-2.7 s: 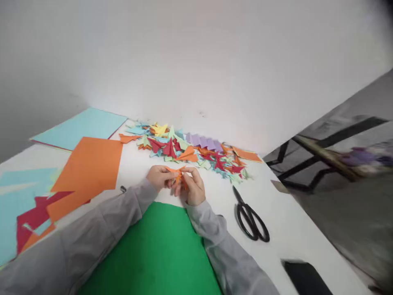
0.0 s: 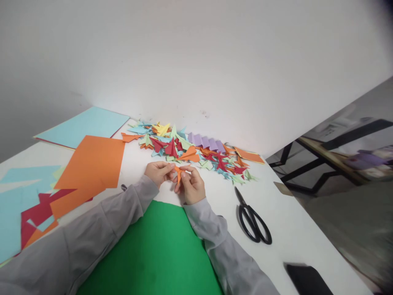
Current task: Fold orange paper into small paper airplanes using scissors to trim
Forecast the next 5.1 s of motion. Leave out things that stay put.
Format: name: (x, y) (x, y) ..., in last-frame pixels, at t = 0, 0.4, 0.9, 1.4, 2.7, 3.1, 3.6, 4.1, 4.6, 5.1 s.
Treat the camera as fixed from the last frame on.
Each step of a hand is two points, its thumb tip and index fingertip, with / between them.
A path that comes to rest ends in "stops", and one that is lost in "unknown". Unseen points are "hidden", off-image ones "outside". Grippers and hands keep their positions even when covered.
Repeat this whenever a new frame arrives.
left hand: (178, 163)/(174, 170) (177, 162)/(174, 170) (173, 158)/(172, 167) (173, 162)/(171, 169) (185, 172)/(177, 174) (184, 174)/(178, 177) (182, 170)/(177, 176) (180, 167)/(176, 175) (177, 161)/(176, 174) (175, 158)/(175, 172)
right hand: (182, 171)/(180, 169) (183, 171)/(181, 168) (182, 171)/(181, 169) (182, 171)/(180, 168) (181, 172)/(179, 177) stops

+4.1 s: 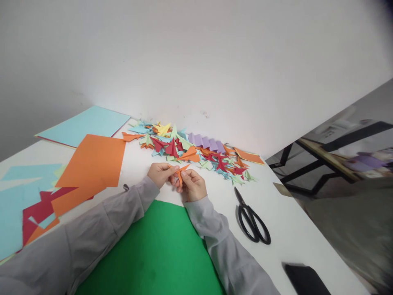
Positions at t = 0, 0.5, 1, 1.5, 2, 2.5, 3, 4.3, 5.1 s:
left hand: (180, 166)/(177, 174) (178, 160)/(177, 173) (176, 158)/(175, 172) (177, 160)/(175, 171) (176, 159)/(171, 169) (182, 170)/(177, 175) (179, 165)/(175, 172) (179, 165)/(175, 171) (179, 161)/(176, 173)

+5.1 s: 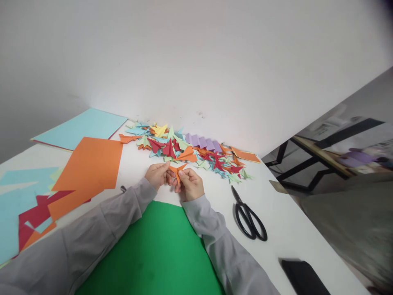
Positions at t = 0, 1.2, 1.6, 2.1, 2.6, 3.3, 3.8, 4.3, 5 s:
left hand: (176, 161)/(173, 173) (180, 175)/(174, 179) (181, 176)/(173, 179) (180, 171)/(172, 176) (181, 176)/(173, 179) (179, 165)/(179, 178) (175, 161)/(174, 173) (179, 172)/(176, 157) (178, 171)/(179, 162)
right hand: (179, 170)/(180, 176) (180, 171)/(179, 181) (179, 171)/(180, 181) (188, 166)/(179, 180) (177, 172)/(177, 181) (183, 168)/(183, 179) (183, 168)/(182, 178) (182, 172)/(180, 171) (182, 173)/(186, 162)

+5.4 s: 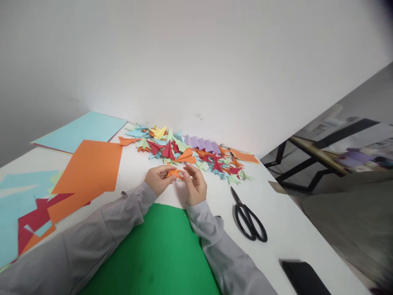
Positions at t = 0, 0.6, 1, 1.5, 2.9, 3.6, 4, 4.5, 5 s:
left hand: (180, 177)/(177, 169) (179, 176)/(172, 172) (177, 175)/(171, 163) (179, 177)/(175, 171) stops
right hand: (185, 173)/(185, 165) (179, 175)/(179, 169) (178, 174)/(181, 174) (176, 176)/(178, 174) (175, 179)/(177, 173) (175, 180)/(177, 176) stops

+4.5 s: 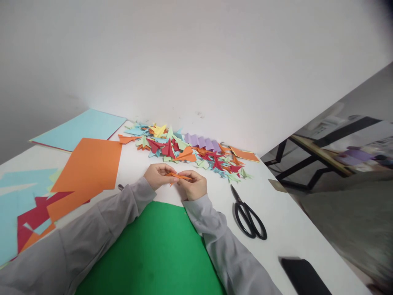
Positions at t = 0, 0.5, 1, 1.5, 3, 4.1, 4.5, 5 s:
left hand: (180, 182)/(175, 173) (179, 178)/(176, 172) (179, 181)/(176, 173) (178, 175)/(175, 171) (178, 176)/(175, 173) (180, 175)/(177, 179) (181, 178)/(176, 178) (180, 171)/(177, 178)
right hand: (174, 178)/(178, 175) (175, 178)/(178, 174) (177, 177)/(178, 174) (177, 175)/(177, 170) (177, 173)/(177, 174) stops

